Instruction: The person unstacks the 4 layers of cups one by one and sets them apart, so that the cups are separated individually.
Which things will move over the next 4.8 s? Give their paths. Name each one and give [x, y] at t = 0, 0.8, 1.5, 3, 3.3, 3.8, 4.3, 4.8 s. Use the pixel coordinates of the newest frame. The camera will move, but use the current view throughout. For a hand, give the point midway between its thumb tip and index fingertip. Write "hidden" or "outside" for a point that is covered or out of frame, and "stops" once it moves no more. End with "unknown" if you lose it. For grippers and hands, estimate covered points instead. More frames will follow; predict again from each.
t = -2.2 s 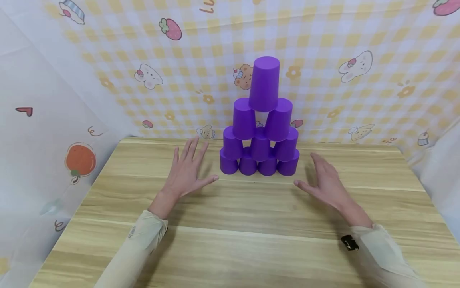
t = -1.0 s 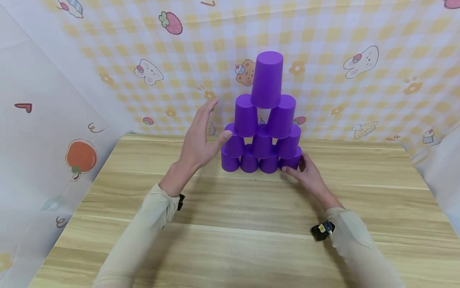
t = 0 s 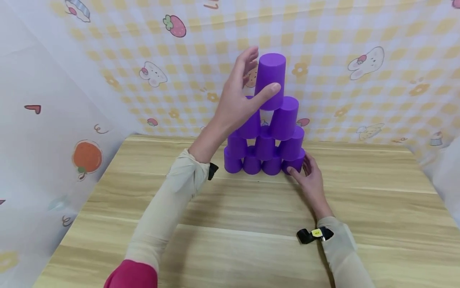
purple plastic cup: [270, 82] [270, 81] [250, 71] [182, 136] [180, 142] [181, 146] stops
left hand: [262, 65] [273, 69] [250, 58] [179, 131] [177, 137] [177, 141] stops

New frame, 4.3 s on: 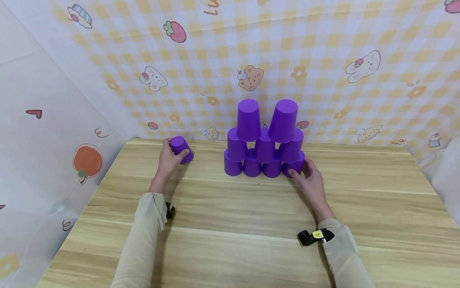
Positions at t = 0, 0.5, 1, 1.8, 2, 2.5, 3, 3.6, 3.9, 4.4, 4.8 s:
purple plastic cup: [249, 120] [249, 120] [249, 120] [249, 120] [249, 120] [249, 120] [249, 120] [247, 120] [247, 119] [223, 111] [191, 110]
left hand: [177, 145] [178, 146] [173, 142] [202, 114] [214, 113] [220, 106] [235, 109] [248, 114] [245, 113] [218, 105] [187, 106]

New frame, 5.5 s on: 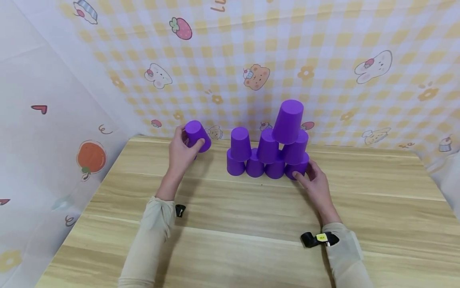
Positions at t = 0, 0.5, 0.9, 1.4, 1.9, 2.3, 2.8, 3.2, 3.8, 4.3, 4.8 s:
purple plastic cup: [198, 136] [205, 145] [204, 147] stops
purple plastic cup: [288, 122] [288, 122] [288, 122] [288, 122] [288, 122] [288, 122] [288, 122] [288, 122] [288, 121] [288, 122] [276, 122]
left hand: [194, 133] [201, 142] [200, 144] [197, 144] [199, 134] [209, 123] [245, 116] [270, 117] [286, 113] [289, 112] [277, 112]

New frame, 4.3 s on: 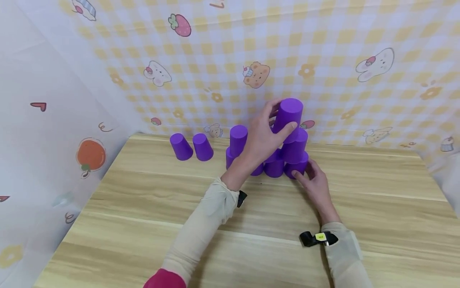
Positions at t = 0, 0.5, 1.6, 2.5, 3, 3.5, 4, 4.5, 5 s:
purple plastic cup: [287, 121] [276, 120] [208, 128] [177, 148] [170, 160] [179, 160] [185, 159] stops
left hand: [289, 111] [276, 111] [203, 121] [172, 143] [164, 155] [171, 156] [177, 155] [180, 155] [181, 149]

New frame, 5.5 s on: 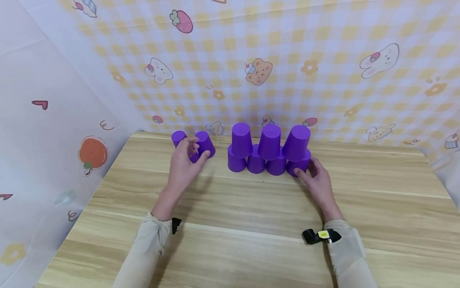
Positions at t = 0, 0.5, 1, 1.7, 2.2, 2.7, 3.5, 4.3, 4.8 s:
purple plastic cup: [242, 140] [242, 140] [242, 140] [242, 140] [242, 141] [240, 139] [217, 138] [195, 139] [176, 135]
left hand: [200, 147] [218, 142] [229, 137] [238, 133] [242, 133] [240, 132] [216, 131] [192, 132] [171, 129]

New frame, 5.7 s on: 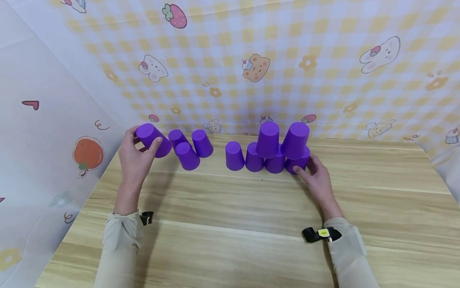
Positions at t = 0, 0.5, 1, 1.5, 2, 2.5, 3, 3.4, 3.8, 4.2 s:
purple plastic cup: [154, 140] [155, 145] [160, 150] [163, 153] [168, 157] stops
left hand: [147, 133] [149, 139] [153, 144] [157, 147] [162, 150] [159, 150] [153, 144] [153, 138] [178, 136] [218, 138]

